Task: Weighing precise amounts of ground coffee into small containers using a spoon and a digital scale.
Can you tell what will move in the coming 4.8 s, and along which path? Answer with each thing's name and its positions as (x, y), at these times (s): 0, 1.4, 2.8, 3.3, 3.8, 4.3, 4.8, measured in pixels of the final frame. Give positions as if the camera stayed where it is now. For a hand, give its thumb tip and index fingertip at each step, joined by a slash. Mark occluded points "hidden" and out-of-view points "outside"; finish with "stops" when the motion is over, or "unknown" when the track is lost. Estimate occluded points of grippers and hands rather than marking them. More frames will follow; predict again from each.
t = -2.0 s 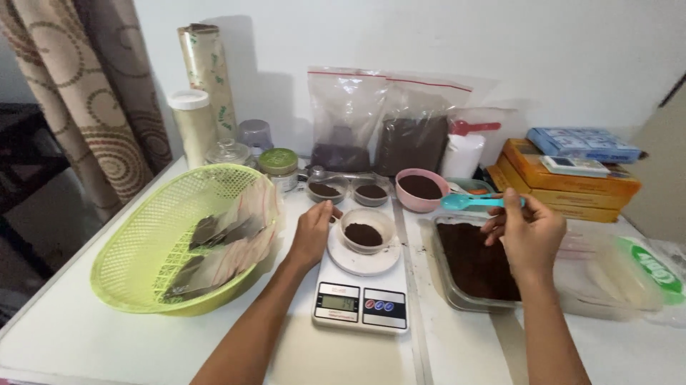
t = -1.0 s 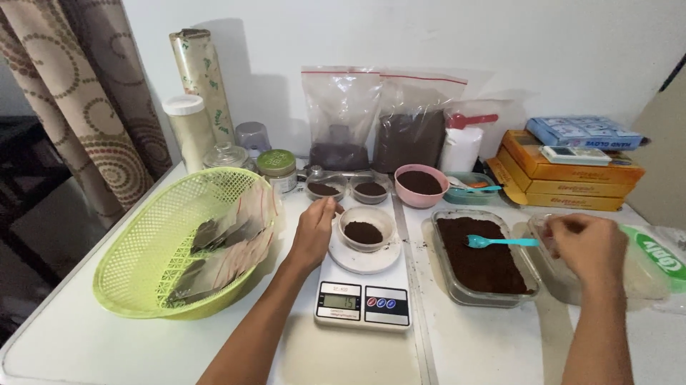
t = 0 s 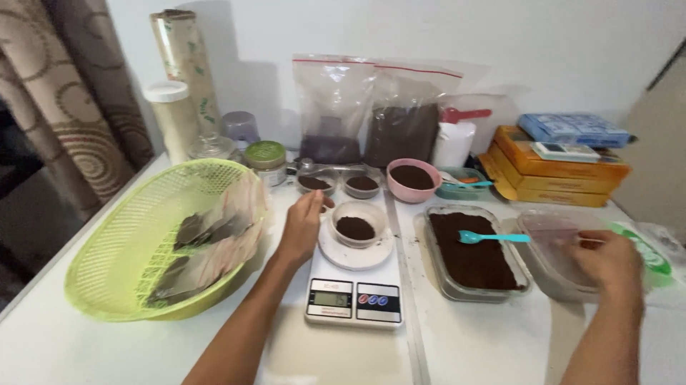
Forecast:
small clear zip bag: (557, 234) (592, 216) (372, 144) (369, 188) (369, 201) (376, 213) (380, 212)
left hand: (319, 193)/(333, 206) (327, 183)/(340, 186) (386, 151)/(389, 149) (379, 201)/(375, 183) (402, 228)/(392, 185) (401, 245)/(389, 204) (402, 247)/(389, 210)
right hand: (558, 240)/(578, 241) (611, 219)/(619, 210) (390, 156)/(402, 129) (376, 196)/(383, 197) (390, 211)/(378, 219) (386, 221)/(381, 213) (384, 225)/(382, 214)

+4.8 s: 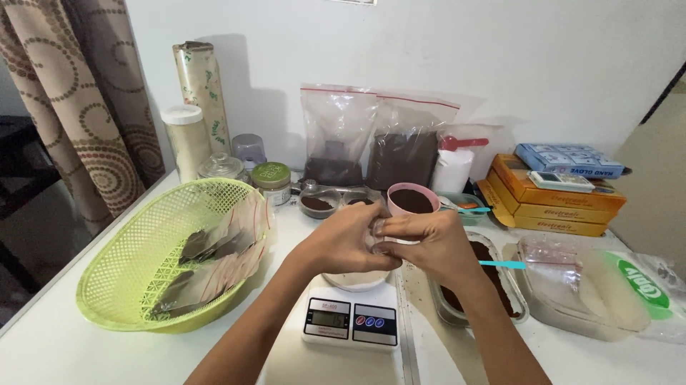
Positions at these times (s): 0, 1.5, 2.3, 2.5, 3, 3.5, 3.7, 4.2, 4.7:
small clear zip bag: (376, 233) (376, 216) (400, 211) (396, 214) (382, 236) (381, 237) (388, 233) (396, 254) (379, 255)
left hand: (397, 267)/(385, 231) (350, 194)/(355, 199) (357, 204)/(360, 217) (354, 209)/(354, 221) (353, 208)/(346, 217) (349, 212)/(347, 211) (342, 201)/(342, 204) (395, 275)/(393, 240) (387, 281)/(382, 255)
right hand: (380, 246)/(378, 235) (406, 239)/(410, 223) (429, 231)/(441, 201) (424, 232)/(436, 206) (412, 251)/(413, 224) (412, 254)/(414, 228) (418, 250)/(419, 224) (391, 264)/(385, 241) (381, 267)/(373, 252)

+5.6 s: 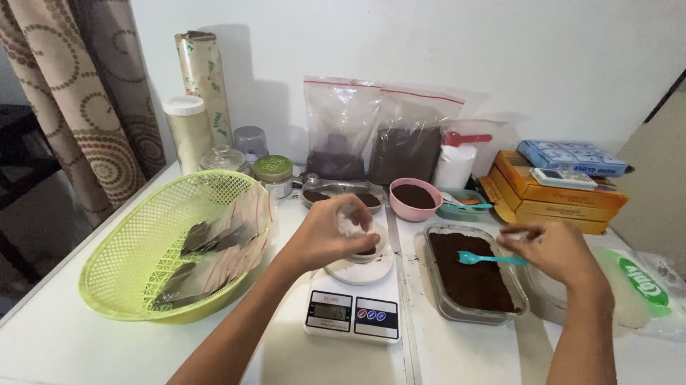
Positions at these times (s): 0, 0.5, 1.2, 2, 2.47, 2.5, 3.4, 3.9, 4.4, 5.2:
turquoise plastic spoon: (491, 259) (498, 252) (490, 209) (390, 222) (397, 207) (394, 207) (383, 230) (389, 229) (410, 215) (393, 227)
small clear zip bag: (352, 224) (339, 216) (330, 211) (330, 216) (343, 225) (343, 225) (337, 221) (335, 219) (340, 223) (346, 225)
left hand: (377, 238)/(368, 227) (365, 220)/(354, 216) (354, 218)/(344, 213) (355, 228)/(340, 219) (363, 239)/(349, 225) (364, 239)/(350, 224) (355, 231)/(344, 221) (354, 227)/(341, 218) (360, 237)/(348, 222) (365, 237)/(355, 220)
right hand: (495, 239)/(502, 236) (506, 251)/(507, 251) (509, 198)/(506, 206) (403, 213)/(400, 222) (413, 195)/(406, 202) (410, 195)/(404, 202) (393, 220)/(388, 224) (402, 221)/(398, 227) (419, 206)/(412, 212) (380, 223)/(375, 222)

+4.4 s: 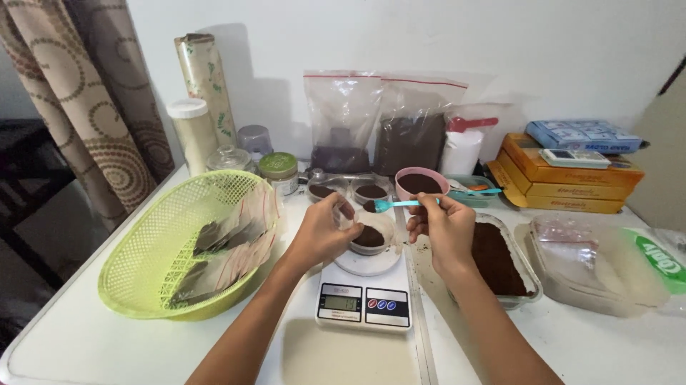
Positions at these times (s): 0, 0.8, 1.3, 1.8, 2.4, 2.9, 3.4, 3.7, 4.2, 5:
turquoise plastic spoon: (402, 203) (370, 216) (391, 214) (384, 219) (400, 210) (364, 216) (397, 220) (390, 229) (407, 206) (372, 211)
right hand: (419, 195)/(412, 201) (380, 214)/(376, 214) (402, 202)/(398, 213) (393, 210)/(388, 217) (416, 198)/(411, 205) (372, 211)/(369, 212) (400, 197)/(401, 214) (397, 212)/(396, 227) (422, 192)/(415, 201) (383, 201)/(379, 207)

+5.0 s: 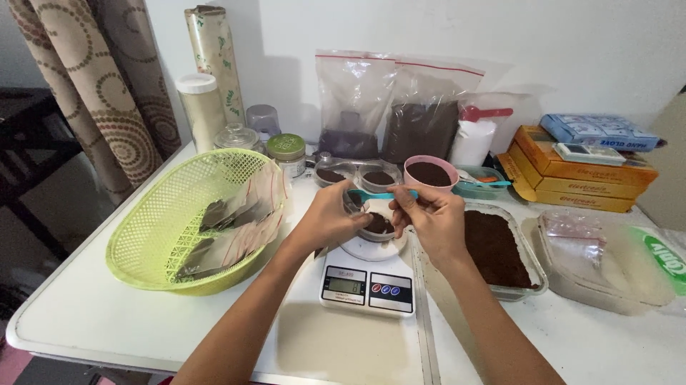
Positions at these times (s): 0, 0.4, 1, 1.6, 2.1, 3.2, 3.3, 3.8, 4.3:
turquoise plastic spoon: (383, 196) (385, 192) (391, 211) (391, 212) (391, 213) (406, 211) (403, 214) (416, 199) (381, 201)
right hand: (395, 186)/(390, 192) (401, 183)/(394, 188) (398, 202)/(394, 209) (399, 207)/(396, 208) (400, 210)/(397, 209) (408, 192)/(413, 214) (409, 195)/(414, 223) (430, 186)/(424, 197) (388, 194)/(384, 197)

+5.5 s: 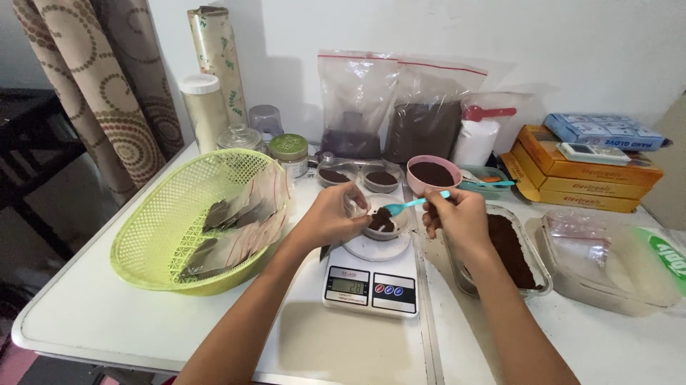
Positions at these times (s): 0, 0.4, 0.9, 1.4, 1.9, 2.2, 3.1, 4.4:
turquoise plastic spoon: (414, 202) (408, 193) (416, 194) (395, 202) (397, 201) (398, 221) (405, 214) (378, 193)
left hand: (373, 219)/(363, 207) (379, 221)/(368, 204) (371, 219)/(360, 203) (366, 214)/(363, 199) (366, 211)/(367, 197) (365, 208)/(365, 195) (365, 204)/(364, 192) (373, 214)/(364, 197)
right hand: (426, 194)/(424, 202) (422, 183)/(414, 190) (427, 183)/(422, 192) (406, 210)/(401, 199) (407, 215)/(400, 204) (403, 226)/(397, 218) (406, 202)/(408, 207) (380, 183)/(380, 189)

